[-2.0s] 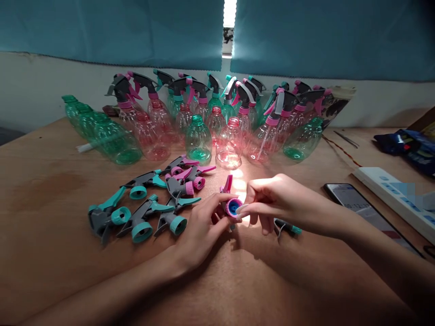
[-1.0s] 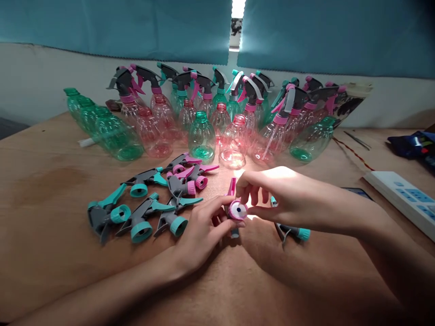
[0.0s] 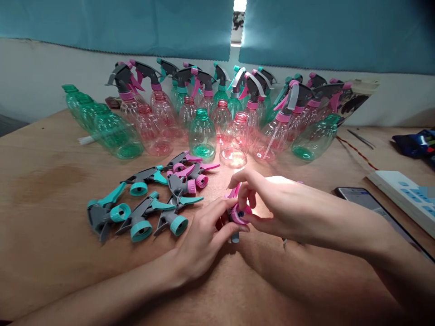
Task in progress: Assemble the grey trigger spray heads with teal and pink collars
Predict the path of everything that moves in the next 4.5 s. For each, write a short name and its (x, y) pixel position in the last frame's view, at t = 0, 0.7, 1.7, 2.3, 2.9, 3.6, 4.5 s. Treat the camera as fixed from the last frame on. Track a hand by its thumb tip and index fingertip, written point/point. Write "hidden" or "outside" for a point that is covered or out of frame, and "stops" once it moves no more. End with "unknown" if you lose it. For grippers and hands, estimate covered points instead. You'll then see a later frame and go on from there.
grey spray head with pink collar: (236, 212) (233, 208) (235, 211) (232, 205) (159, 208) (163, 235) (162, 234)
grey spray head with teal collar: (295, 235) (295, 235) (295, 235) (295, 235) (295, 235) (295, 235) (290, 222)
left hand: (240, 221)/(245, 208) (237, 215)/(244, 209) (240, 220)/(243, 216) (241, 220)/(239, 201) (165, 231)/(185, 208) (161, 253)/(172, 243) (267, 236)/(274, 230)
right hand: (248, 216)/(230, 188) (245, 212)/(230, 195) (253, 208)/(235, 205) (254, 209)/(246, 196) (262, 231)/(253, 209) (280, 242)/(265, 211) (289, 248)/(277, 200)

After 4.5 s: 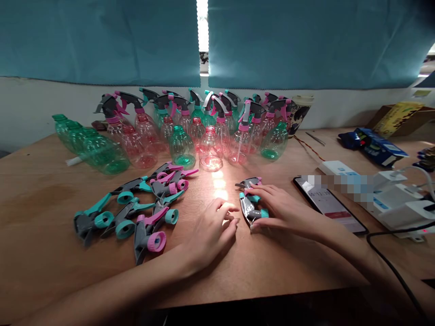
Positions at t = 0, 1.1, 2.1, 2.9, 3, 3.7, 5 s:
grey spray head with pink collar: (249, 184) (248, 185) (223, 214) (220, 208) (221, 208) (222, 210) (220, 204)
grey spray head with teal collar: (251, 208) (219, 205) (203, 186) stops
small white gasket ring: hidden hidden (230, 213) (224, 210) (224, 210) hidden (240, 184)
left hand: (235, 222)/(241, 217) (227, 220)/(232, 213) (232, 218)/(227, 213) (225, 212)/(223, 211) (224, 212)/(223, 211) (225, 220)/(228, 214) (230, 213)/(228, 206)
right hand: (252, 229)/(244, 194) (249, 188)/(248, 177) (240, 195)/(238, 193) (222, 219)/(222, 209) (222, 219)/(224, 210) (221, 222)/(230, 227) (239, 187)/(237, 183)

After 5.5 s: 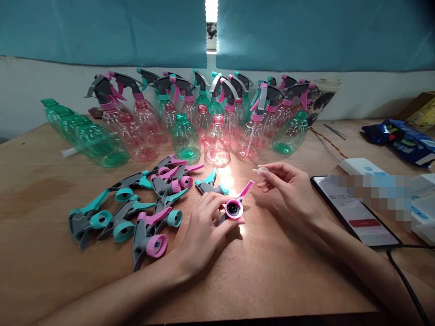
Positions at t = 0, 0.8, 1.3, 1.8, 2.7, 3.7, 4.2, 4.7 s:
grey spray head with pink collar: (231, 208) (236, 211) (235, 210) (236, 210) (234, 209) (231, 213) (114, 187) (131, 198)
small white gasket ring: (260, 171) (240, 212) (240, 210) (239, 211) hidden hidden hidden hidden
left hand: (241, 218)/(242, 208) (241, 221)/(244, 206) (239, 217)/(247, 201) (236, 216)/(247, 205) (235, 215)/(241, 205) (239, 221)/(243, 213) (135, 195)/(135, 176) (168, 199)/(172, 186)
right hand: (260, 171)/(259, 169) (245, 205)/(242, 202) (256, 212)/(245, 192) (250, 211)/(241, 195) (246, 212)/(240, 212) (245, 217)/(242, 217) (246, 209)/(244, 205) (231, 224)/(228, 209)

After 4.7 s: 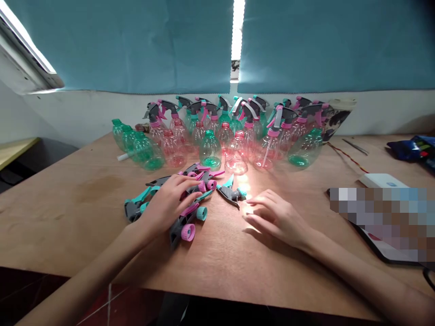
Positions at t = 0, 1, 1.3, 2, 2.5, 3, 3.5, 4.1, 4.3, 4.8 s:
grey spray head with pink collar: (178, 188) (167, 194) (142, 200) (165, 207) (156, 212) stops
grey spray head with teal collar: (231, 193) (231, 193) (231, 193) (236, 201) (239, 204) (243, 210) (243, 210) (243, 219) (246, 216) (239, 204)
left hand: (201, 193)/(202, 184) (173, 191)/(176, 194) (141, 208)/(149, 200) (182, 224)/(185, 215) (197, 240)/(201, 219) (194, 236)/(202, 214) (218, 191)/(212, 187) (258, 239)/(255, 213) (255, 237)/(256, 218) (245, 208)/(251, 198)
right hand: (250, 218)/(247, 206) (237, 212)/(235, 198) (238, 213)/(236, 198) (239, 218)/(238, 200) (237, 226)/(238, 208) (235, 233)/(240, 207) (237, 230)/(241, 208) (253, 207)/(252, 200) (266, 184)/(267, 190) (249, 214)/(249, 207)

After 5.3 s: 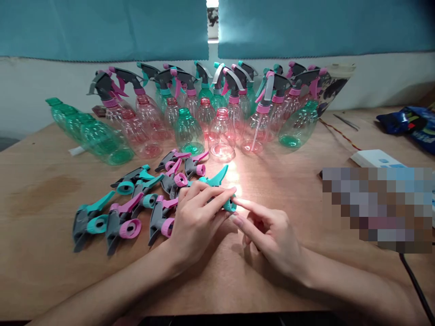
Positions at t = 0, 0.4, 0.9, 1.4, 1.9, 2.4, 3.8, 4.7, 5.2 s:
grey spray head with teal collar: (222, 197) (228, 200) (223, 200) (225, 201) (229, 203) (230, 207) (225, 202) (234, 205) (235, 206)
small white gasket ring: hidden hidden hidden (232, 205) (235, 207) (236, 210) (248, 211) (240, 208) (238, 209)
left hand: (233, 205)/(236, 192) (231, 212)/(240, 196) (228, 211)/(234, 194) (231, 214)/(237, 202) (233, 215)/(239, 201) (236, 222)/(242, 202) (234, 214)/(235, 198) (235, 219)/(241, 203) (236, 219)/(242, 200)
right hand: (233, 221)/(227, 204) (235, 218)/(232, 208) (232, 220)/(233, 204) (231, 217)/(229, 206) (233, 220)/(234, 209) (240, 208)/(237, 214) (247, 213)/(253, 207) (243, 208)/(230, 207) (252, 207)/(244, 192)

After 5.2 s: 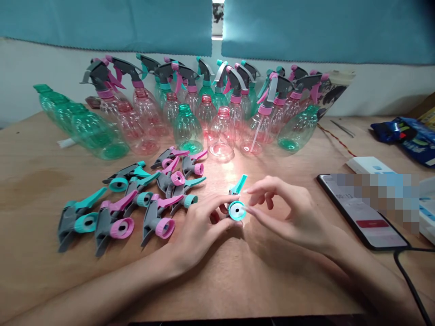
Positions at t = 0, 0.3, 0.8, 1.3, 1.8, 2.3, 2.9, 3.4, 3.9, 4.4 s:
grey spray head with pink collar: (156, 219) (156, 219) (156, 219) (156, 219) (156, 219) (156, 219) (156, 219) (158, 227) (156, 231) hidden
grey spray head with teal collar: (233, 207) (231, 207) (230, 208) (231, 208) (229, 199) (152, 179) (135, 190) stops
grey spray head with teal collar: (75, 223) (75, 223) (75, 223) (75, 223) (75, 223) (75, 223) (62, 233) (73, 229) (59, 245) (189, 233)
left hand: (234, 221)/(242, 202) (231, 219)/(242, 204) (233, 219)/(246, 206) (235, 220)/(247, 207) (231, 209)/(239, 192) (152, 183)/(156, 166) (48, 243)/(76, 226) (73, 253)/(76, 225) (33, 278)/(31, 251) (192, 260)/(177, 235)
right hand: (252, 209)/(245, 194) (248, 218)/(237, 201) (245, 219)/(237, 195) (246, 218)/(239, 190) (251, 208)/(258, 188) (241, 210)/(243, 197) (202, 245)/(199, 241) (134, 271)/(129, 233) (132, 270)/(126, 241) (197, 248)/(188, 240)

